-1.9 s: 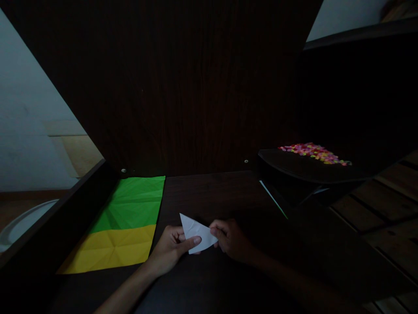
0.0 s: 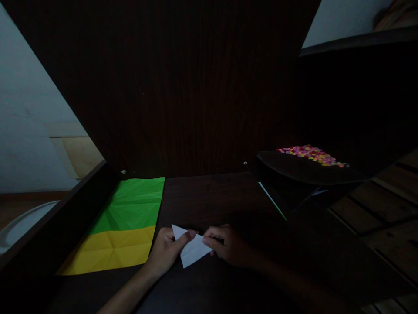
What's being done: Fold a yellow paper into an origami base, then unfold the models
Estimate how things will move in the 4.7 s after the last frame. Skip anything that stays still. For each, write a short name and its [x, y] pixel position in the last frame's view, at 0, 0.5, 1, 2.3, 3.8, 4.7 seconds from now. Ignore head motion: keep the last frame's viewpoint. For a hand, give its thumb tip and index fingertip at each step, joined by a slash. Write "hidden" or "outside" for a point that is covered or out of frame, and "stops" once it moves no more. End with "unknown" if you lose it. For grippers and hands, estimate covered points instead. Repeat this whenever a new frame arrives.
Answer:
white folded paper: [192, 249] [193, 245] [193, 244] [194, 235] [190, 220] [190, 222]
left hand: [195, 234]/[190, 251] [193, 228]/[189, 246] [190, 225]/[190, 237] [195, 230]/[195, 243] [192, 223]/[194, 233] [193, 226]/[196, 227]
right hand: [203, 240]/[204, 248] [206, 236]/[208, 246] [207, 236]/[208, 245] [208, 229]/[210, 238] [210, 220]/[216, 232] [212, 221]/[217, 232]

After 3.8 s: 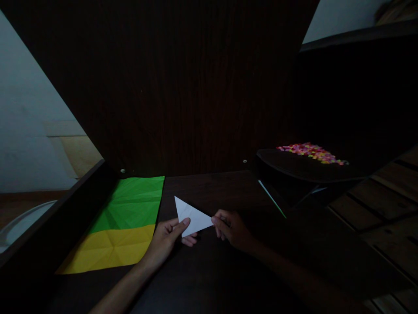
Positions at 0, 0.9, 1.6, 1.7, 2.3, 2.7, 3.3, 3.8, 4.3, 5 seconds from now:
white folded paper: [191, 218] [191, 219] [188, 222] [188, 222] [189, 220] [192, 216] [201, 229] [202, 230] [200, 229] [198, 225]
left hand: [192, 221]/[194, 231] [193, 223]/[196, 225] [193, 226]/[193, 232] [193, 226]/[192, 232] [190, 222]/[189, 232] [188, 218]/[183, 208] [194, 227]/[192, 218] [198, 246]/[198, 215] [189, 222]/[195, 224] [191, 222]/[194, 233]
right hand: [211, 218]/[216, 229] [212, 219]/[217, 230] [211, 220]/[217, 232] [211, 220]/[217, 232] [210, 221]/[216, 232] [210, 219]/[216, 232] [207, 227]/[209, 233] [209, 225]/[208, 224] [207, 227]/[208, 226] [210, 226]/[209, 203]

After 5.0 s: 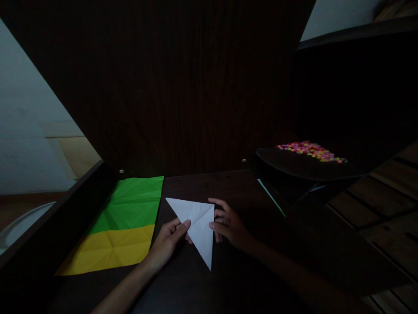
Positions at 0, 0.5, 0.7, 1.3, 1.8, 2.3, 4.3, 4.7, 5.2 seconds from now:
white folded paper: [198, 224] [197, 230] [198, 228] [199, 228] [199, 227] [200, 229] [190, 256] [190, 259] [194, 241]
left hand: [191, 221]/[194, 232] [182, 211]/[193, 222] [185, 214]/[192, 223] [190, 222]/[193, 213] [188, 222]/[190, 210] [188, 222]/[189, 210] unknown
right hand: [209, 225]/[209, 203] [211, 224]/[212, 219] [214, 221]/[210, 221] [211, 221]/[205, 209] [214, 218]/[207, 208] [213, 221]/[206, 211] [207, 276]/[193, 224] [204, 264]/[191, 226] [205, 238]/[203, 236]

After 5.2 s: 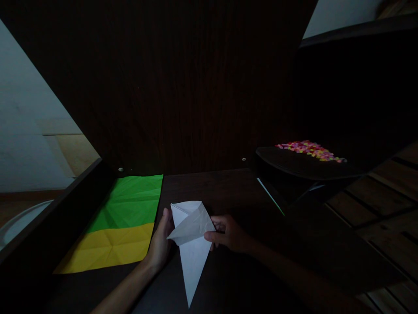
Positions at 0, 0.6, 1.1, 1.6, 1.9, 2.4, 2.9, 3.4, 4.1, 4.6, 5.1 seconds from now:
white folded paper: [193, 240] [201, 240] [201, 241] [207, 251] [210, 255] [209, 252] [202, 227] [214, 225] [203, 209] stops
left hand: [172, 207]/[188, 208] [190, 222]/[189, 216] [189, 217]/[191, 219] [196, 226]/[197, 238] [198, 230]/[200, 242] [197, 226]/[193, 243] [183, 213]/[181, 206] [181, 220]/[183, 208] [185, 215]/[184, 227] [190, 220]/[185, 202] [190, 221]/[185, 203]
right hand: [204, 237]/[202, 235] [205, 227]/[202, 228] [205, 227]/[203, 230] [206, 224]/[207, 232] [208, 218]/[215, 231] [211, 212]/[217, 227] [213, 209]/[207, 209] [223, 205]/[213, 205] [219, 202]/[223, 217] [218, 203]/[214, 198] [216, 208]/[213, 195]

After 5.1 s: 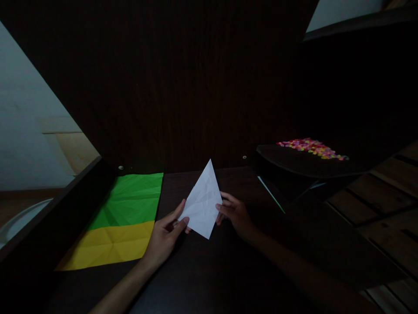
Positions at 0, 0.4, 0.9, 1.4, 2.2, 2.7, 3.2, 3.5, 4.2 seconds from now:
white folded paper: [203, 204] [203, 205] [202, 210] [202, 211] [202, 213] [201, 216] stops
left hand: [189, 219]/[185, 201] [190, 220]/[189, 211] [193, 226]/[195, 234] [193, 228]/[197, 220] [192, 226]/[198, 222] [189, 228]/[196, 219] [189, 229]/[195, 215] [190, 228]/[195, 215] [192, 229]/[198, 224]
right hand: [216, 206]/[213, 193] [216, 206]/[213, 196] [215, 209]/[213, 204] [218, 206]/[216, 204] [218, 197]/[211, 205] [216, 200]/[213, 208] stops

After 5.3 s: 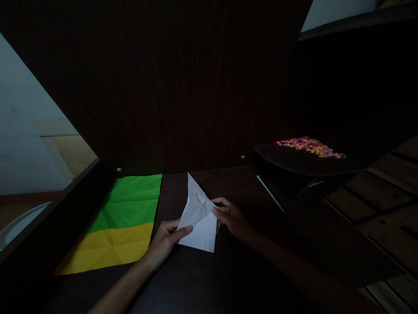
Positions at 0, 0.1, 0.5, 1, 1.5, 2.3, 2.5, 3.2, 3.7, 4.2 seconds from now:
white folded paper: [198, 218] [196, 221] [194, 223] [193, 223] [194, 223] [194, 223] [194, 225] [193, 230] stops
left hand: [192, 227]/[195, 232] [192, 234]/[192, 237] [193, 225]/[191, 242] [191, 224]/[192, 238] [194, 230]/[195, 234] [191, 224]/[194, 235] [191, 223]/[194, 235] [198, 231]/[199, 236] [199, 232]/[199, 243] [198, 249]/[204, 246]
right hand: [211, 209]/[210, 206] [209, 213]/[207, 209] [207, 218]/[204, 211] [209, 214]/[203, 209] [208, 218]/[201, 204] [209, 218]/[201, 206] [209, 219]/[201, 206] [205, 224]/[198, 210] [205, 223]/[199, 210] [207, 214]/[201, 215]

